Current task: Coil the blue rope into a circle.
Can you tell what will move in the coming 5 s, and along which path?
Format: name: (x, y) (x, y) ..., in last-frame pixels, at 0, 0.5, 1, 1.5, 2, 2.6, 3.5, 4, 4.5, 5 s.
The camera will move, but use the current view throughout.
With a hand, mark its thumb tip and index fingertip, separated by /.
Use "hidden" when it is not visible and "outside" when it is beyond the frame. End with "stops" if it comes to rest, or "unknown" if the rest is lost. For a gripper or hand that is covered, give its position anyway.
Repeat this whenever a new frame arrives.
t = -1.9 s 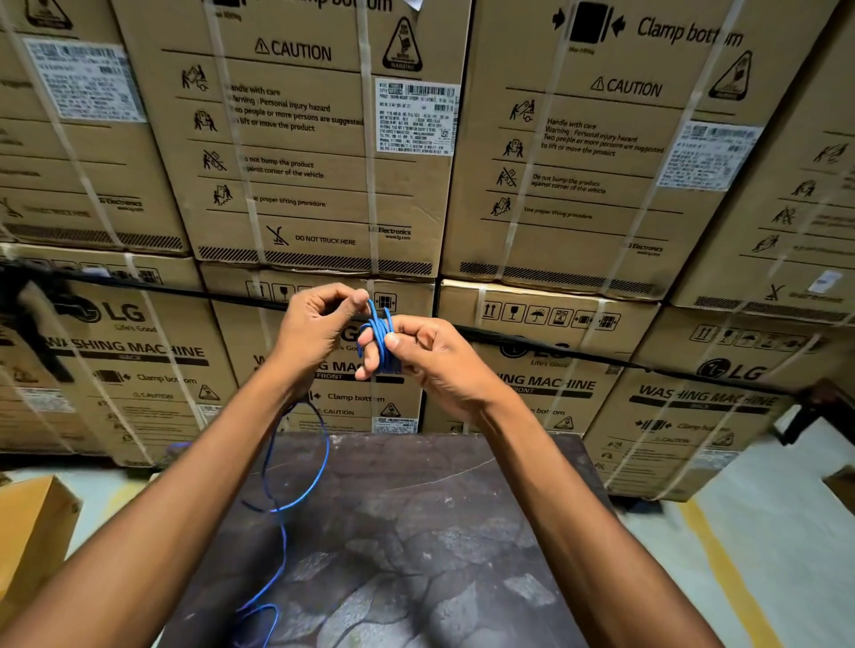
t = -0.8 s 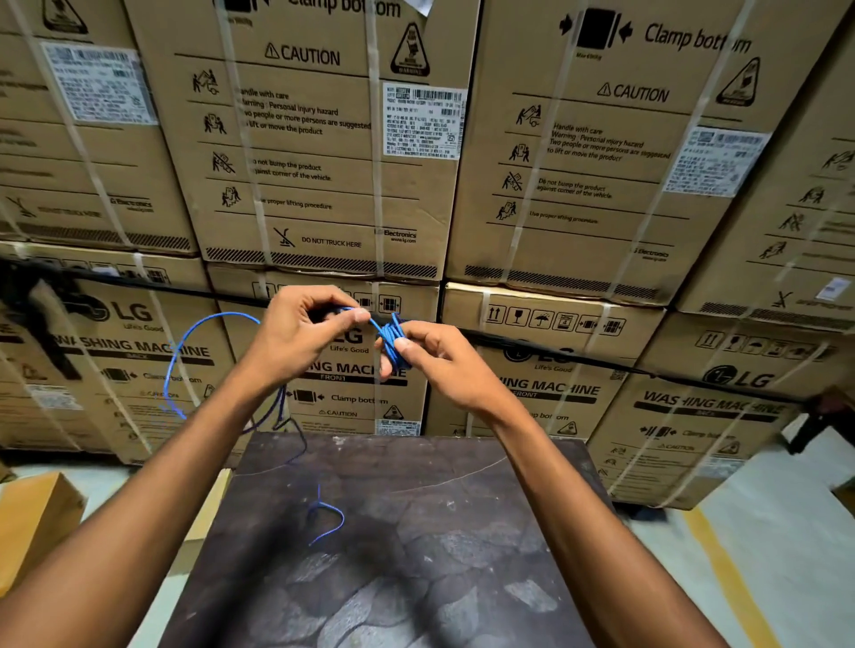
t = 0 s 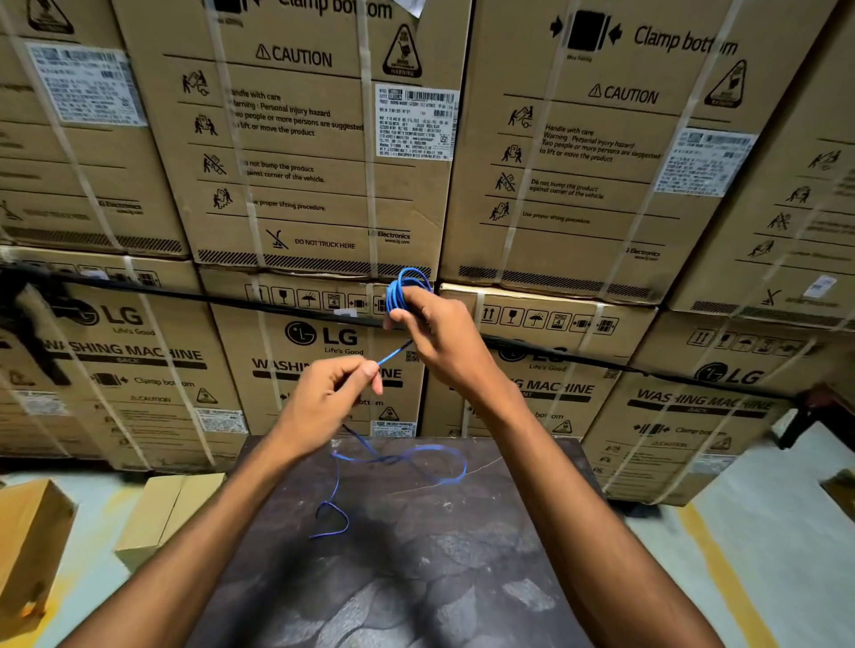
blue rope: (405, 290) (382, 356) (403, 284) (393, 329) (375, 319) (409, 291) (411, 286) (404, 311) (383, 347) (401, 286)
left hand: (375, 363)/(377, 390) (368, 311)/(366, 312) (397, 370)/(412, 384) (357, 331)/(360, 338) (375, 318)/(377, 322) (380, 360)/(392, 369) (384, 350)/(387, 375) (375, 360)/(376, 369) (373, 307)/(364, 317) (390, 377)/(404, 389)
right hand: (399, 313)/(400, 321) (391, 351)/(373, 360) (408, 285)/(387, 278) (394, 340)/(388, 353) (392, 308)/(365, 306) (405, 312)/(408, 322) (422, 280)/(400, 276) (404, 329)/(401, 337) (396, 345)/(371, 348) (407, 294)/(390, 294)

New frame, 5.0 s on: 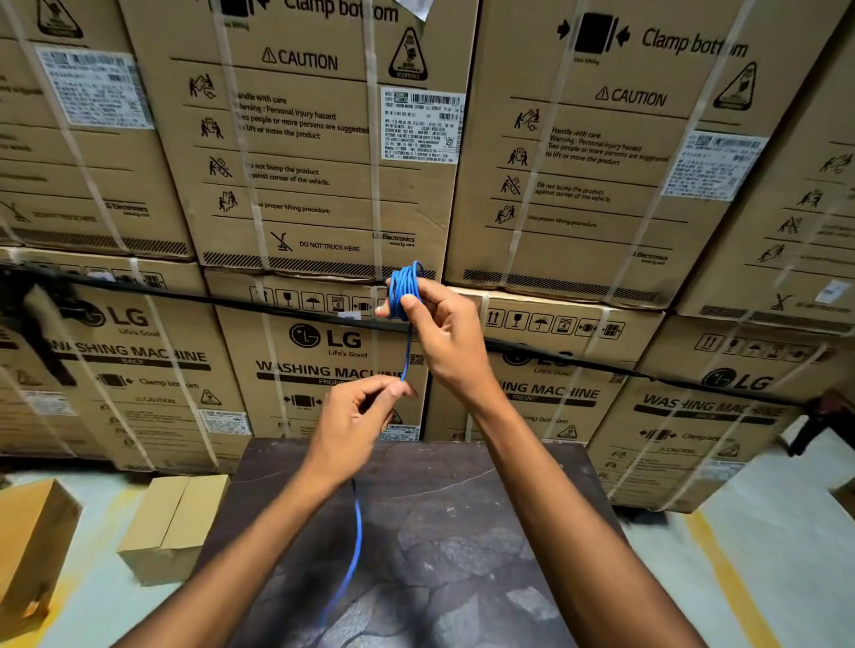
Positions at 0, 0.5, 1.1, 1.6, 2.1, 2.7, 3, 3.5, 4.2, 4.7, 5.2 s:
blue rope: (405, 290) (388, 349) (365, 350) (408, 305) (382, 361) (408, 293) (404, 317) (382, 356) (408, 312) (405, 319) (417, 327)
left hand: (393, 382)/(408, 395) (367, 314)/(363, 314) (354, 334)/(358, 334) (390, 377)/(403, 389) (368, 312)/(355, 314) (386, 370)/(392, 395) (377, 374)/(371, 388) (376, 317)/(374, 326) (378, 382)/(381, 368) (359, 328)/(367, 331) (326, 311)/(339, 303)
right hand: (411, 298)/(394, 298) (398, 350)/(379, 353) (381, 339)/(353, 341) (412, 315)/(401, 324) (393, 361)/(372, 365) (414, 294)/(395, 293) (403, 333)/(400, 345) (395, 355)/(371, 356) (420, 310)/(396, 304) (415, 316)/(393, 308) (426, 324)/(409, 327)

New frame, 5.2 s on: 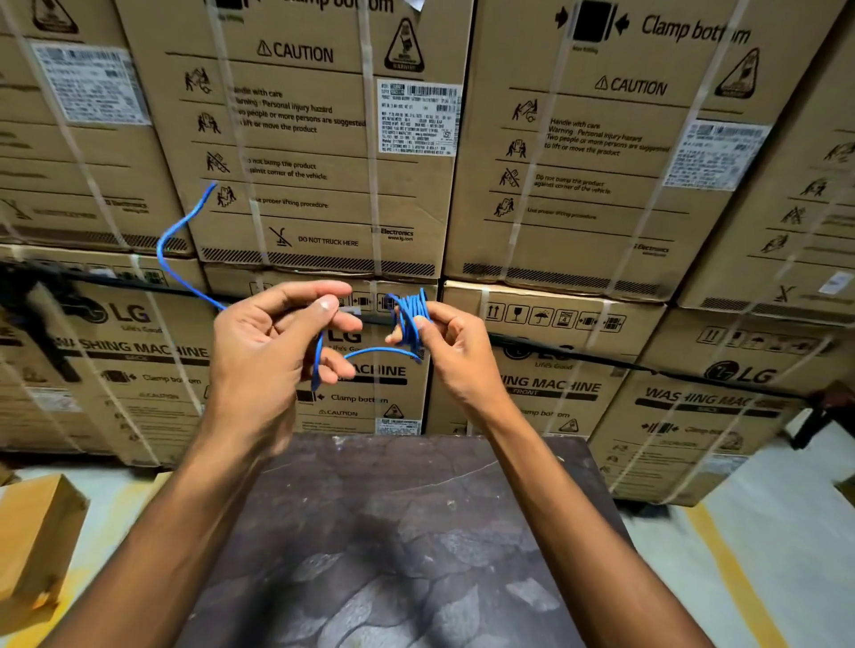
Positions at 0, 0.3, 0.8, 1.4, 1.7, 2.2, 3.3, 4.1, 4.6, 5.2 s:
blue rope: (412, 319) (428, 306) (403, 341) (421, 334) (361, 404) (409, 315) (407, 305) (368, 352) (399, 340) (371, 347)
left hand: (319, 304)/(331, 296) (277, 394)/(289, 384) (299, 349)/(331, 346) (356, 340)/(360, 365) (329, 261)/(336, 285) (395, 372)/(402, 390) (394, 381)/(411, 399) (368, 328)/(370, 349) (368, 384)/(366, 403) (359, 329)/(368, 343)
right hand: (421, 316)/(404, 319) (437, 305)/(417, 297) (413, 336)/(391, 332) (430, 331)/(406, 325) (376, 386)/(344, 390) (421, 310)/(396, 302) (415, 304)/(391, 297) (383, 347)/(354, 346) (404, 341)/(395, 357) (382, 341)/(352, 341)

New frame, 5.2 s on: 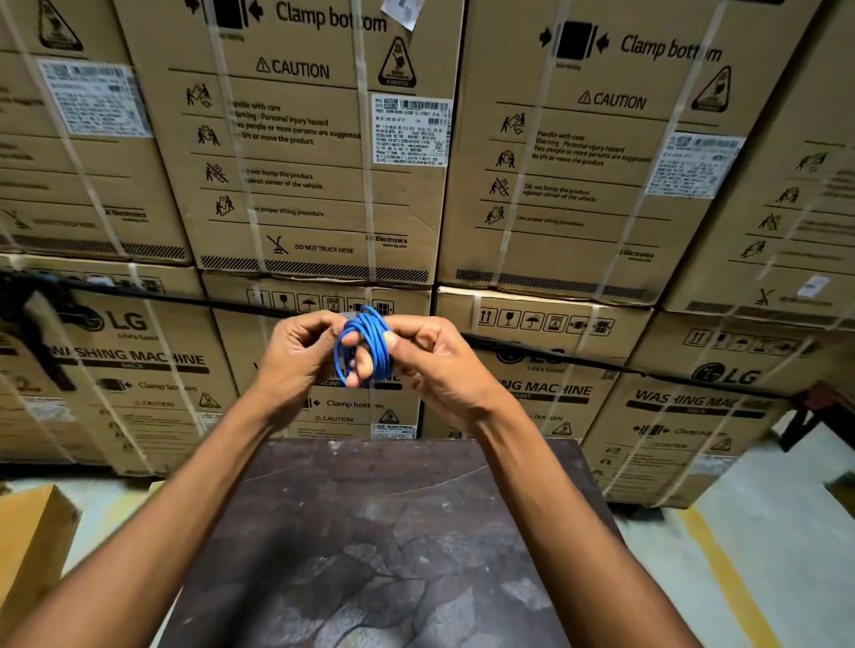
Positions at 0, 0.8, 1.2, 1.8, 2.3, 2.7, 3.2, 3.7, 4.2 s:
blue rope: (366, 345) (369, 387) (371, 307) (378, 367) (386, 361) (386, 361) (370, 340) (377, 360) (367, 369)
left hand: (354, 328)/(364, 341) (343, 336)/(330, 329) (367, 347)/(392, 371) (356, 352)/(354, 363) (365, 322)/(397, 329) (364, 328)/(389, 353) (361, 305)/(357, 334) (368, 347)/(366, 359) (360, 356)/(354, 375)
right hand: (376, 338)/(348, 339) (373, 382)/(360, 395) (385, 301)/(362, 302) (392, 368)/(398, 384) (393, 360)/(369, 366) (391, 352)/(365, 355) (387, 338)/(380, 334) (394, 346)/(382, 339) (383, 360)/(372, 352)

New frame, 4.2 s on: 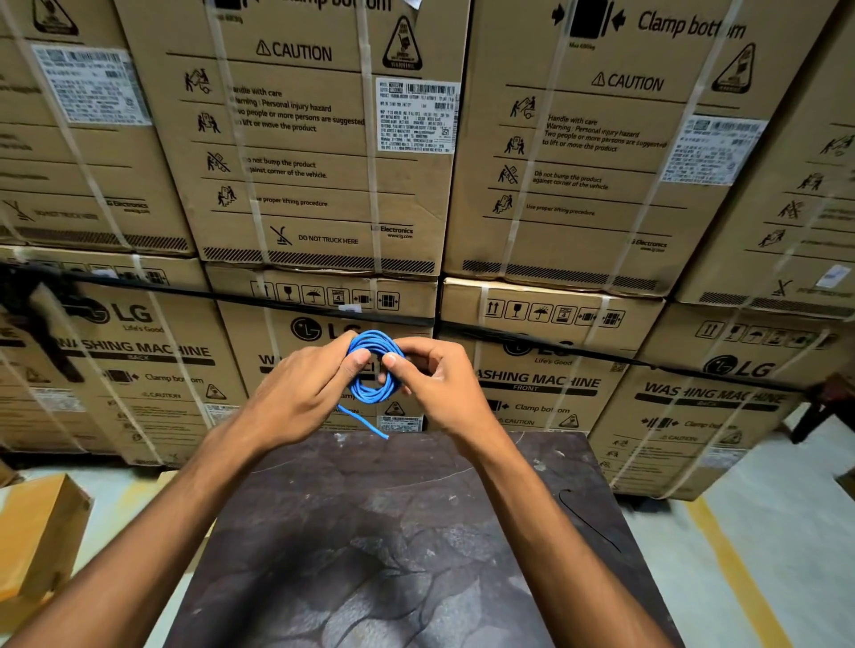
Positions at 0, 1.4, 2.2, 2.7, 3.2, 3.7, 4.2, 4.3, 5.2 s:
blue rope: (373, 366) (364, 348) (362, 362) (367, 368) (367, 375) (360, 396) (350, 418) (349, 420) (344, 426)
left hand: (366, 353)/(360, 372) (346, 334)/(361, 342) (346, 347)/(342, 360) (354, 358)/(354, 362) (354, 369)/(360, 346) (359, 386)/(362, 360) (351, 403)/(349, 386) (349, 406)/(349, 390) (344, 413)/(341, 404)
right hand: (389, 357)/(378, 349) (402, 343)/(410, 335) (399, 354)/(391, 357) (392, 358)/(393, 369) (391, 368)/(389, 373) (377, 377)/(383, 387) (370, 399)/(370, 397) (372, 405)/(370, 399) (365, 405)/(363, 402)

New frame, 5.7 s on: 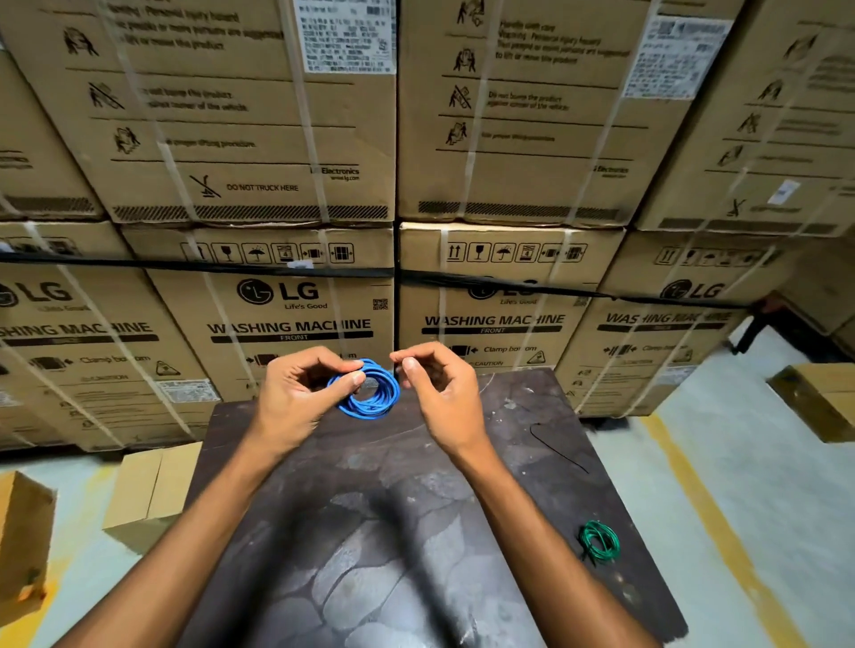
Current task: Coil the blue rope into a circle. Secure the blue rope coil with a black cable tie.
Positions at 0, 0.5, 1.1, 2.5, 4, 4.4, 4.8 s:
blue rope: (367, 390) (464, 408) (483, 427) (459, 428) (435, 439) (433, 447) (426, 441)
black cable tie: (554, 450) (554, 450) (559, 443) (490, 388) (430, 456) (439, 462) (431, 461)
left hand: (359, 382)/(359, 370) (462, 400)/(462, 395) (477, 422)/(478, 416) (452, 422)/(450, 415) (426, 425)/(431, 416) (427, 433)/(432, 421) (419, 430)/(421, 420)
right hand: (411, 361)/(400, 361) (517, 417)/(514, 418) (539, 439)/(541, 435) (518, 354)/(507, 356) (433, 404)/(436, 398) (427, 412)/(432, 406) (460, 384)/(457, 380)

